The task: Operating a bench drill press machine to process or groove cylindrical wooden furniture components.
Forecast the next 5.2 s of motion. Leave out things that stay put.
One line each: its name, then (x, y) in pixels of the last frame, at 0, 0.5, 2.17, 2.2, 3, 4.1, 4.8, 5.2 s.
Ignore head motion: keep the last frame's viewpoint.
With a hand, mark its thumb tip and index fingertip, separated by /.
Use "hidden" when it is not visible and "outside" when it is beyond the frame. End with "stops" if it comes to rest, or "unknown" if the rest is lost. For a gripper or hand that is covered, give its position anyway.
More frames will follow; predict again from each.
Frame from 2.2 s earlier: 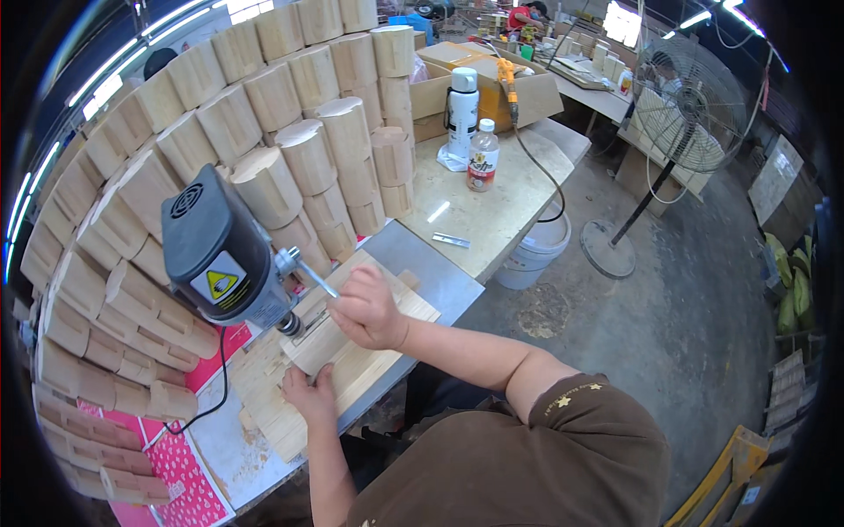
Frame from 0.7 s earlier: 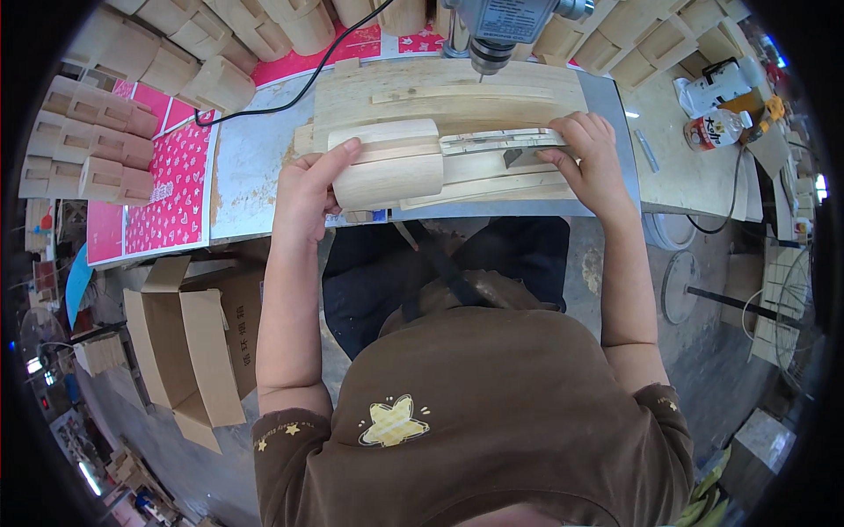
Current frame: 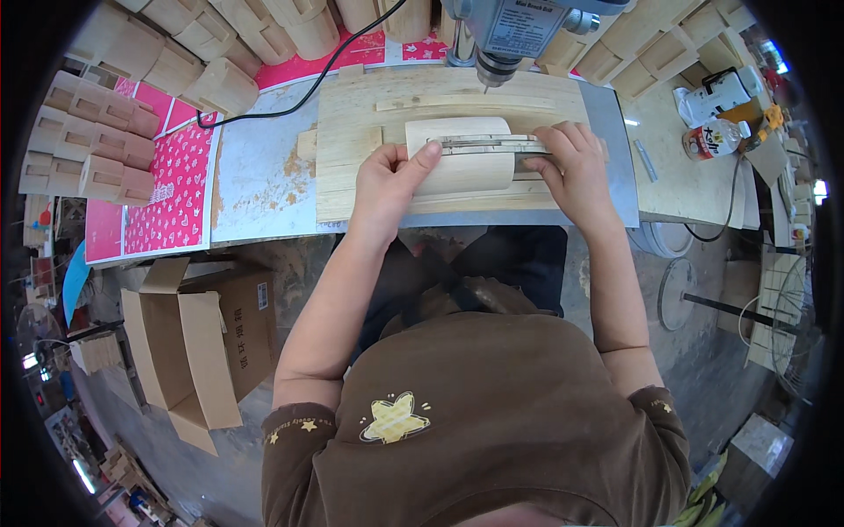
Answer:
grooved wooden cylinder: (459, 155) (455, 116) (487, 116) (487, 117) (487, 119) (358, 162) (475, 139) (460, 115)
wooden jig with slotted guide bar: (522, 161) (516, 121) (549, 126) (549, 126) (549, 128) (504, 153) (538, 146) (521, 120)
left hand: (432, 148)/(420, 165) (438, 164)/(409, 115) (464, 160)/(442, 113) (465, 160)/(443, 113) (464, 161)/(442, 114) (318, 146)/(326, 166) (462, 190)/(428, 135) (442, 162)/(407, 113)
right hand: (533, 162)/(540, 138) (526, 120)/(532, 92) unknown

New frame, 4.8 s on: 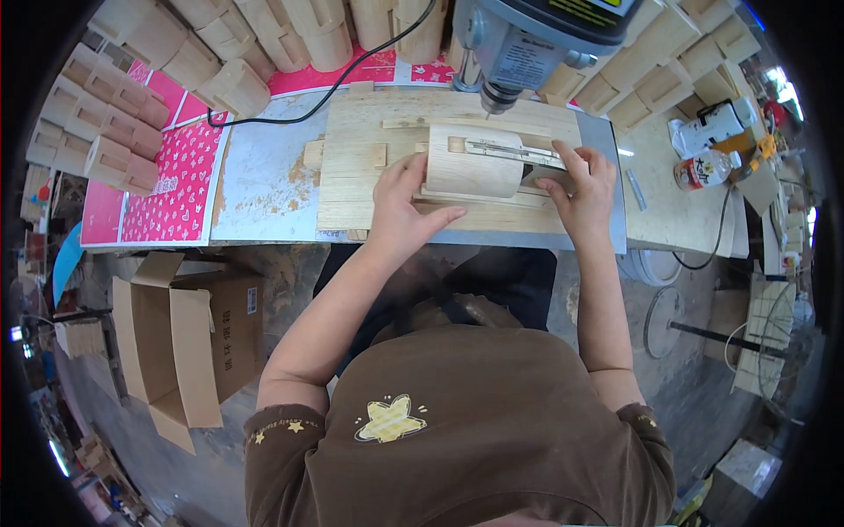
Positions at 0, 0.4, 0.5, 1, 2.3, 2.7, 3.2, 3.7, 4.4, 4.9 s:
grooved wooden cylinder: (473, 162) (462, 138) (462, 137) (457, 139) (490, 141) (489, 142) (494, 143) (490, 137) (174, 162) (71, 157)
wooden jig with slotted guide bar: (533, 171) (518, 146) (519, 146) (521, 148) (549, 153) (546, 153) (554, 152) (548, 148) (497, 196) (508, 197)
drill press feed lever with red knob: hidden hidden hidden hidden (638, 30) (587, 103) (638, 49) hidden hidden hidden
left hand: (458, 210)/(430, 155) (441, 182)/(412, 133) (438, 181)/(412, 133) (432, 179)/(414, 137) (460, 181)/(446, 137) (460, 180)/(446, 136) (464, 179)/(448, 137) (465, 176)/(450, 145) (174, 166)/(159, 162) (74, 149)/(62, 162)
right hand: (545, 179)/(556, 143) (523, 152)/(536, 111) (532, 146)/(554, 103) outside outside/(638, 2) (573, 141)/(569, 136) (659, 18)/(651, 38) (560, 121)/(566, 92) (550, 208)/(555, 187) (556, 214)/(562, 192)

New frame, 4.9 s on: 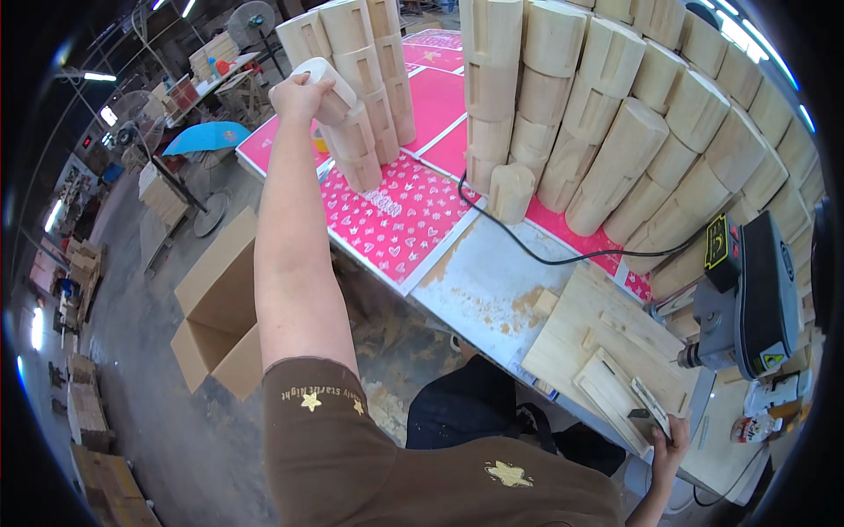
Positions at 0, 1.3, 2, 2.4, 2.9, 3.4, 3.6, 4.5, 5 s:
grooved wooden cylinder: (510, 192) (545, 209) (600, 369) (604, 371) (639, 383) (634, 353) (633, 353) (629, 353) (648, 364)
wooden jig with slotted guide bar: (633, 406) (630, 405) (639, 402) (641, 403) (660, 402) (660, 376) (660, 378) (657, 377) (672, 386)
left hand: (329, 84)/(305, 79) (552, 235)/(527, 193) (573, 383)/(607, 347) (577, 383)/(611, 348) (603, 405)/(618, 357) (594, 370)/(605, 337) (594, 370)/(604, 339) (592, 368)/(604, 337) (611, 377)/(622, 346)
right hand: (655, 432)/(667, 419) (650, 428)/(663, 415) (660, 414)/(670, 399) (661, 414)/(672, 399) (662, 404)/(675, 386) (687, 372)/(701, 357) (788, 338)/(788, 325) (698, 386)/(702, 378) (794, 290)/(787, 286)

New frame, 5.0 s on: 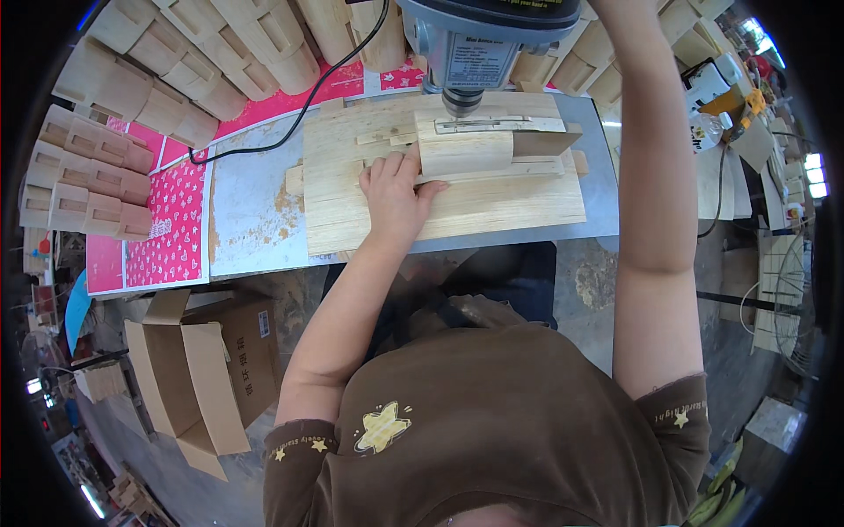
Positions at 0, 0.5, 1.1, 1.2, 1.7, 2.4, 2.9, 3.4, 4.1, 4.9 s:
grooved wooden cylinder: (464, 142) (462, 145) (456, 151) (456, 148) (461, 146) (352, 211) (442, 184) (459, 154) (434, 145) (404, 157)
wooden jig with slotted guide bar: (526, 144) (527, 144) (522, 150) (522, 145) (520, 151) (483, 189) (504, 183) (517, 158) (501, 145) (466, 156)
drill press feed lever with red knob: (558, 80) (563, 75) (555, 55) (542, 17) outside hidden hidden hidden hidden (504, 95)
left hand: (439, 185)/(419, 148) (441, 188)/(419, 150) (436, 188)/(417, 155) (438, 189)/(420, 155) (440, 185)/(425, 159) (321, 203)/(322, 221) (406, 173)/(405, 194) (437, 207)/(407, 163) (411, 194)/(392, 154) (393, 198)/(380, 172)
right hand: outside (573, 116)/(566, 116) (584, 30)/(590, 52) outside (520, 153)/(525, 112) (518, 181)/(522, 153) (515, 183)/(518, 154) (517, 160)/(521, 129) outside (521, 138)/(524, 124)

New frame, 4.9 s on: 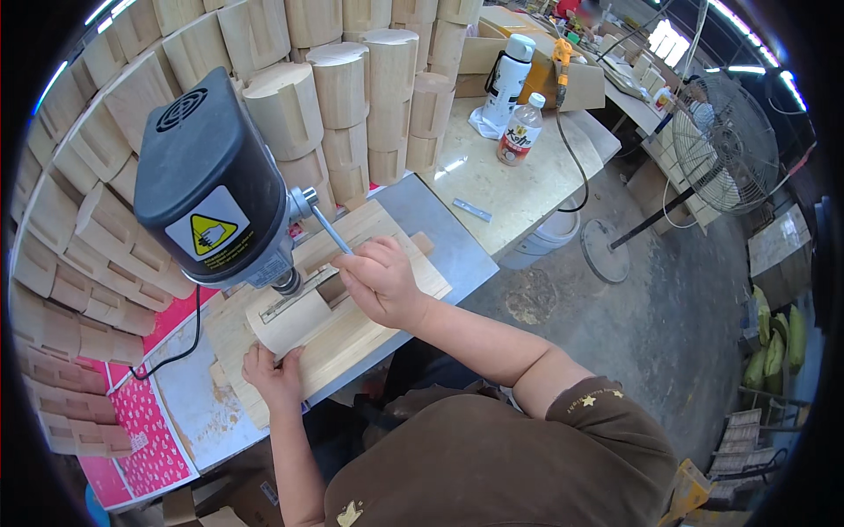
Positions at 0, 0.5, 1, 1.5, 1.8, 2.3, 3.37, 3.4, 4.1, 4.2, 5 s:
grooved wooden cylinder: (289, 318) (313, 300) (325, 284) (323, 286) (322, 282) (321, 281) (276, 353) (276, 352) (311, 303) (299, 298) (301, 300)
wooden jig with slotted guide bar: (335, 290) (365, 264) (371, 258) (366, 260) (370, 253) (368, 256) (352, 301) (351, 300) (351, 276) (338, 273) (348, 270)
drill press feed lever with red knob: (331, 229) (310, 160) (371, 177) (364, 193) (357, 179) hidden hidden hidden hidden hidden (353, 100)
left hand: (298, 354)/(277, 338) (312, 336)/(295, 325) (325, 329)/(296, 306) (326, 329)/(296, 306) (324, 325)/(293, 303) (319, 317)/(297, 302) (245, 351)/(261, 363) (245, 351)/(260, 363) (325, 347)/(287, 327) (312, 341)/(273, 322) (308, 343)/(280, 322)
right hand: (343, 275)/(337, 265) (277, 91)/(293, 102) (363, 225)/(356, 229) (352, 262)/(348, 256) (350, 226)/(348, 223) (331, 200)/(326, 178) (374, 283)/(368, 266) (374, 284)/(369, 266) (357, 275)/(337, 247) (352, 274)/(330, 245) (282, 100)/(298, 104)

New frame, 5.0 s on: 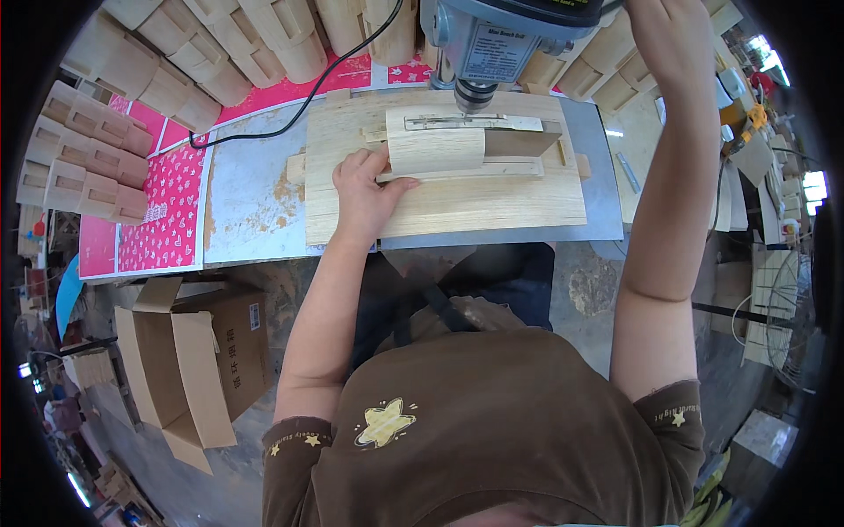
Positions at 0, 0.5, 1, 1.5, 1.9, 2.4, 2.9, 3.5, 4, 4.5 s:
grooved wooden cylinder: (435, 141) (434, 142) (469, 139) (469, 140) (468, 140) (468, 141) (443, 151) (369, 185) (187, 199) (31, 199)
wooden jig with slotted guide bar: (501, 142) (502, 143) (531, 143) (530, 144) (526, 142) (530, 143) (513, 151) (488, 187) (486, 186) (496, 185)
drill press feed lever with red knob: (611, 7) (563, 80) (573, 71) (586, 60) (560, 84) hidden hidden hidden hidden hidden
left hand: (414, 186)/(398, 150) (412, 186)/(399, 151) (438, 180)/(425, 143) (444, 182)/(429, 144) (445, 184)/(430, 146) (449, 179)/(432, 145) (421, 183)/(410, 157) (338, 168)/(338, 193) (200, 218)/(169, 206) unknown
right hand: outside (548, 126)/(543, 108) outside (624, 73)/(607, 73) (543, 133)/(540, 123) outside (538, 150)/(539, 128) (523, 180)/(526, 156) (536, 179)/(537, 154) (543, 187)/(547, 161)

